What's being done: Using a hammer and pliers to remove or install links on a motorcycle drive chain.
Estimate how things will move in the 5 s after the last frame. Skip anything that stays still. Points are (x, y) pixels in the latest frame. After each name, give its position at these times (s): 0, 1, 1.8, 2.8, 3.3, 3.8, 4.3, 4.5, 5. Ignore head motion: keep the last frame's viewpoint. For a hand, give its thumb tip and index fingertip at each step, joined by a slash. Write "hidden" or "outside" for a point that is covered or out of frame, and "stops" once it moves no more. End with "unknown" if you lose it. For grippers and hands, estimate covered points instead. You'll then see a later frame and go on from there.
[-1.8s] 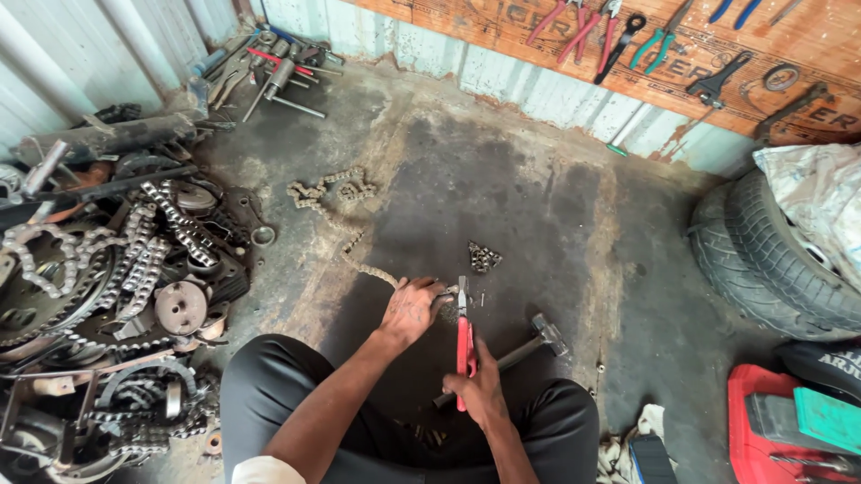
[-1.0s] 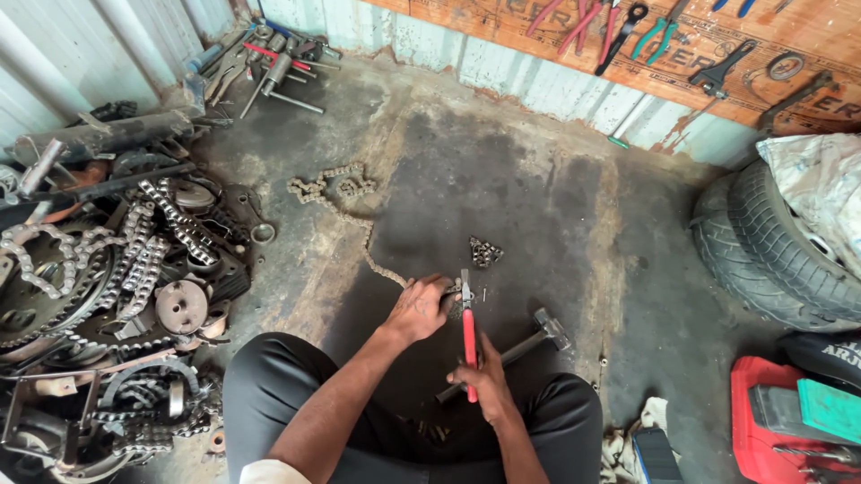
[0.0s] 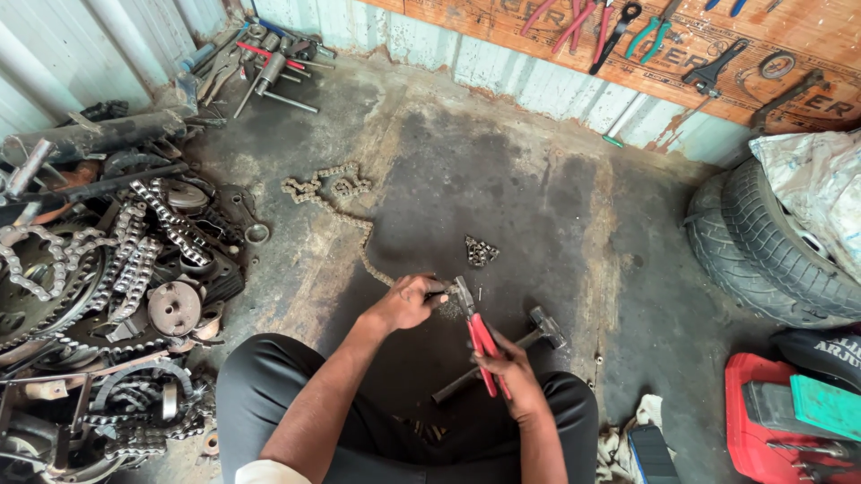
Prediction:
red-handled pliers: (479, 333) (496, 317) (497, 322) (459, 331) (458, 329) (461, 341) (462, 336) (462, 337) (460, 344)
long dusty motorcycle drive chain: (366, 226) (361, 229) (362, 228) (360, 225) (353, 235) (335, 231) stops
left hand: (443, 298)/(446, 283) (445, 290)/(445, 280) (440, 288)/(439, 279) (447, 288)/(446, 277) (449, 288)/(446, 280) (446, 287)/(444, 287) (442, 297)/(449, 283) (456, 299)/(456, 270) (459, 309)/(446, 302)
right hand: (477, 359)/(482, 327) (468, 337)/(511, 312) (466, 336)/(480, 325) (445, 351)/(445, 343) (440, 351)/(443, 337) (446, 362)/(447, 351) (453, 353)/(456, 354) (448, 360)/(454, 354) (443, 369)/(451, 336)

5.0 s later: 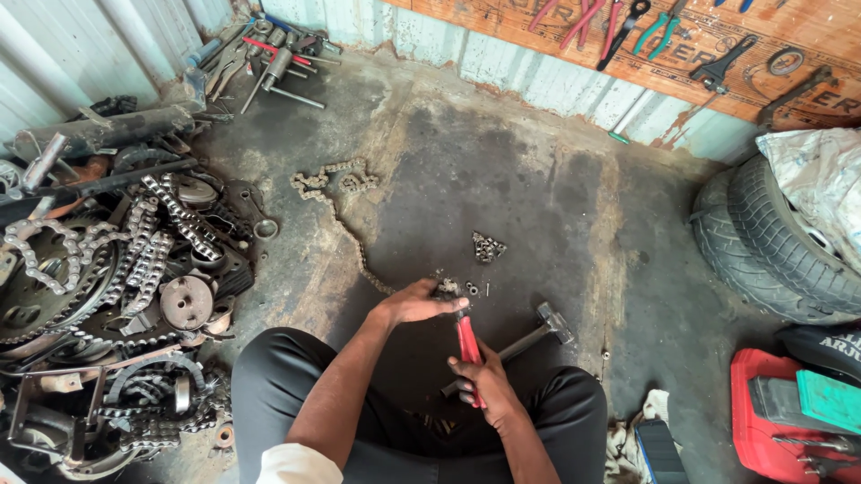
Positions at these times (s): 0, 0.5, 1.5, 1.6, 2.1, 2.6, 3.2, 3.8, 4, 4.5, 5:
left hand: (466, 304)/(452, 297) (467, 313)/(441, 279) (454, 279)/(447, 267) (453, 275)/(447, 263) (458, 284)/(457, 274) (459, 287)/(460, 275) (459, 286)/(461, 273) (475, 310)/(460, 295) (475, 319)/(459, 306) (462, 291)/(450, 285) (450, 290)/(458, 274)
right hand: (450, 364)/(457, 332) (456, 358)/(459, 334) (470, 336)/(459, 342) (467, 338)/(456, 348) (458, 342)/(448, 340) (455, 344)/(447, 339) (455, 342)/(446, 344) (451, 364)/(441, 342) (451, 373)/(439, 342) (455, 349)/(450, 347) (477, 334)/(467, 340)

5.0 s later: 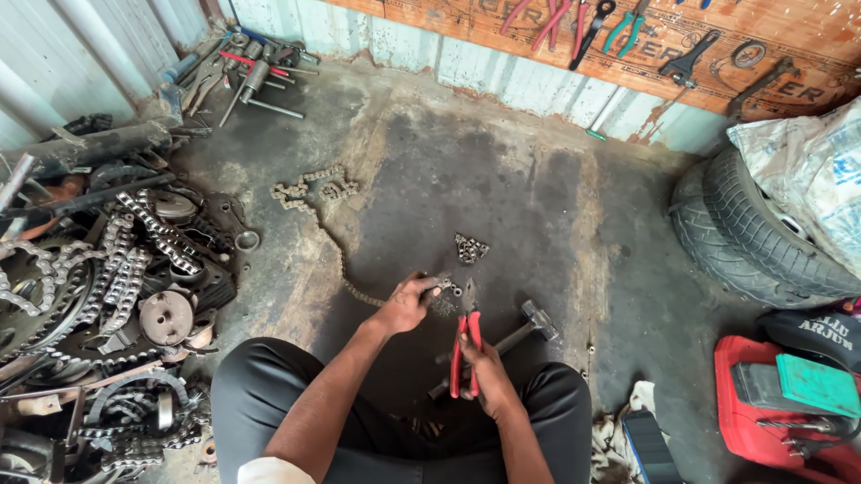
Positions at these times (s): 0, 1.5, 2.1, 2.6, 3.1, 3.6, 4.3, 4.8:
red-handled pliers: (468, 331) (454, 336) (449, 332) (450, 330) (450, 330) (450, 329) (449, 331) (461, 327)
left hand: (436, 292)/(443, 275) (427, 299)/(433, 285) (425, 293)/(428, 280) (438, 287)/(426, 284) (453, 304)/(420, 292) (446, 289)/(422, 282) (452, 296)/(426, 292) (441, 287)/(417, 276)
right hand: (464, 335)/(455, 342) (441, 359)/(449, 324) (434, 367)/(443, 324) (441, 369)/(448, 323) (439, 348)/(440, 341) (438, 370)/(440, 334) (446, 377)/(439, 348) (496, 379)/(432, 339)

